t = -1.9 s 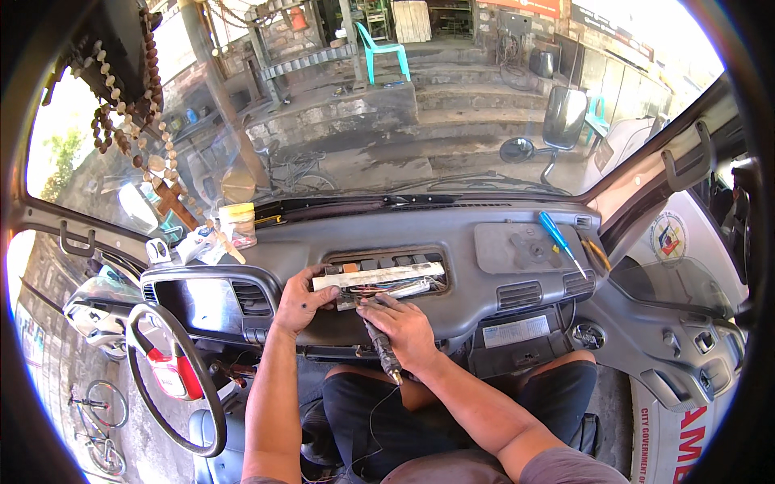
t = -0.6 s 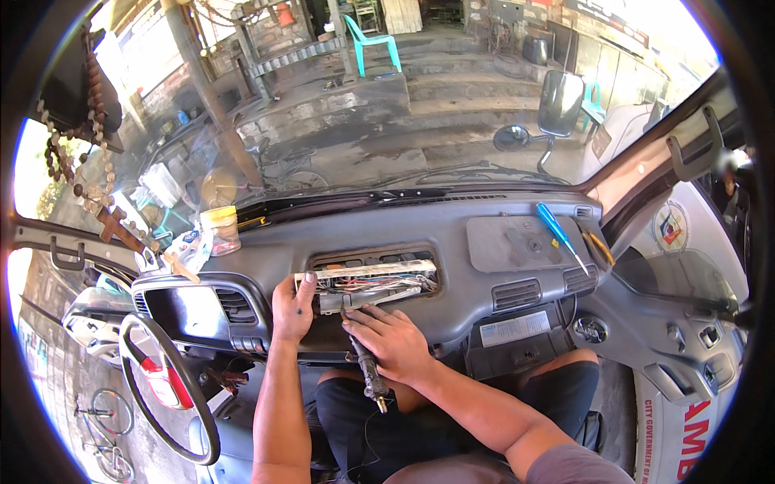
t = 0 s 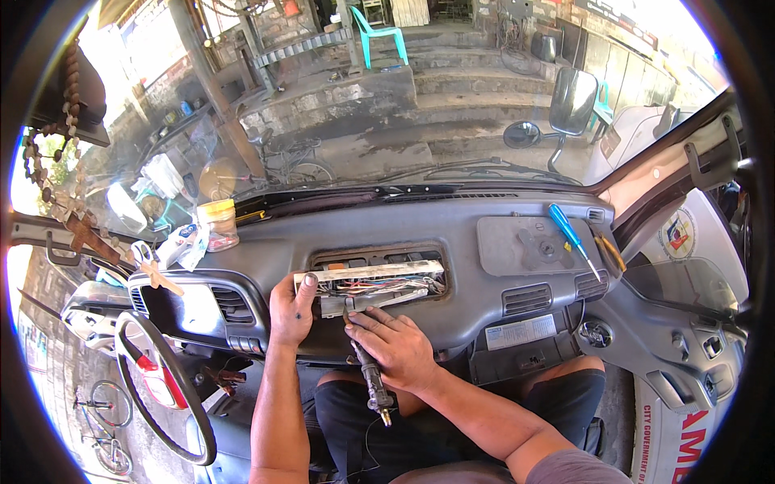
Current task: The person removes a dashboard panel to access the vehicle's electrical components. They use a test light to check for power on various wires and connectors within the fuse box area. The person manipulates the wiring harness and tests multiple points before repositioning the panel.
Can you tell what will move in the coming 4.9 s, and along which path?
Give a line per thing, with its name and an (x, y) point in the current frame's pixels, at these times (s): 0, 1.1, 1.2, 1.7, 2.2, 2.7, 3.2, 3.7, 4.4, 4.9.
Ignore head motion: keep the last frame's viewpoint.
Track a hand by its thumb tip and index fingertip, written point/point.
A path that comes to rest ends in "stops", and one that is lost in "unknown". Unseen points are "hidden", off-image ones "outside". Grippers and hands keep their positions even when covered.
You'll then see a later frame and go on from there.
left hand: (313, 274)/(312, 280) (308, 272)/(310, 281) (309, 273)/(309, 279) (309, 302)/(311, 275) stops

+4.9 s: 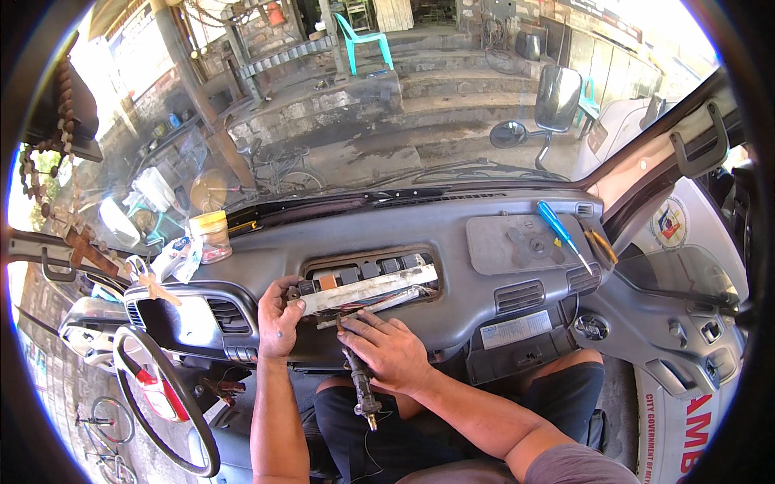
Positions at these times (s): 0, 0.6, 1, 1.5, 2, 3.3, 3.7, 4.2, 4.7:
white fuse box with relays and wiring: (367, 288) (367, 289) (367, 288) (364, 289) (364, 290) (362, 288) (360, 290) (357, 288) (365, 268)
test light probe with wire lead: (361, 382) (361, 382) (361, 382) (359, 382) (360, 381) (376, 448) (371, 467) stops
left hand: (300, 305)/(301, 279) (300, 305)/(301, 279) (299, 305)/(301, 279) (319, 306)/(303, 274) (328, 309)/(309, 277) (302, 309)/(301, 275) (311, 312)/(301, 272) (303, 292)/(296, 270) (297, 235)/(300, 232)
right hand: (353, 359)/(341, 333) (351, 358)/(342, 333) (352, 359)/(341, 333) (353, 362)/(341, 332) (350, 361)/(341, 332) (369, 438)/(359, 425) (388, 449)/(381, 428) (421, 296)/(417, 278) (414, 311)/(417, 299)

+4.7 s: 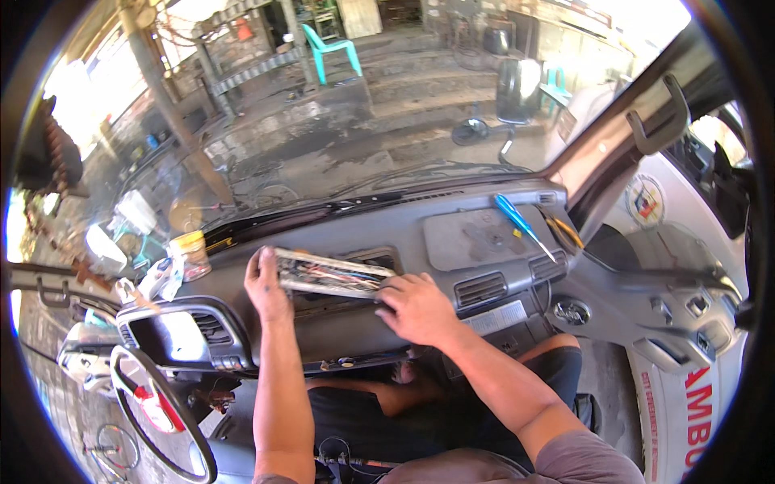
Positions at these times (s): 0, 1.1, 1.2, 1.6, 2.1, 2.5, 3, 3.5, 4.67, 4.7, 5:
left hand: (267, 248)/(271, 245) (306, 289)/(294, 266) (306, 288)/(293, 264) (329, 282)/(302, 251) (340, 276)/(294, 248) (339, 278)/(295, 246) (339, 278)/(297, 246) (338, 274)/(301, 242) (318, 275)/(301, 247) stops
right hand: (380, 310)/(383, 299) (391, 282)/(378, 250) (390, 284)/(377, 252) (386, 278)/(373, 258) (388, 274)/(373, 264) (390, 273)/(376, 266) (386, 275)/(374, 263) stops

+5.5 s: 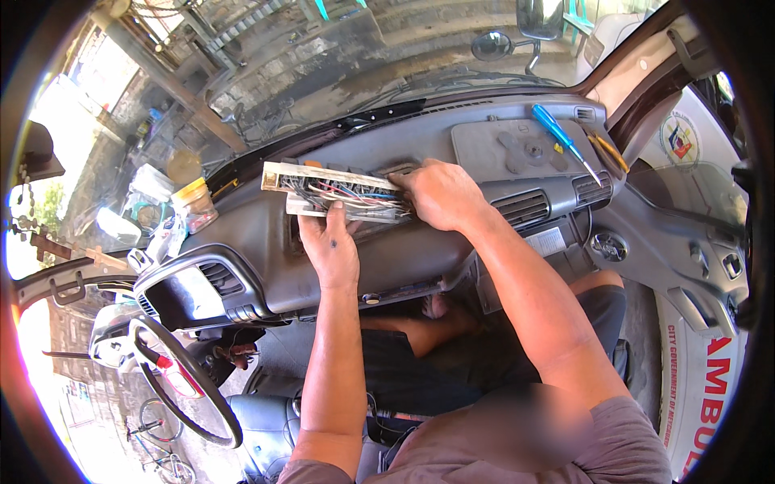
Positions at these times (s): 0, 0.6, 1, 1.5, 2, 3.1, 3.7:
white fuse box with relays and wiring: (337, 191) (340, 191) (339, 191) (338, 190) (345, 204) (353, 207) (353, 207)
left hand: (334, 202)/(313, 179) (340, 202)/(321, 181) (339, 202)/(324, 184) (340, 202)/(322, 184) (325, 218)/(305, 201) (281, 439)/(273, 433) (307, 449)/(294, 442)
right hand: (417, 192)/(395, 181) (416, 194)/(397, 176) (417, 193)/(395, 177) (411, 196)/(395, 177) (420, 191)/(408, 182) (436, 185)/(419, 177) (443, 177)/(425, 169)

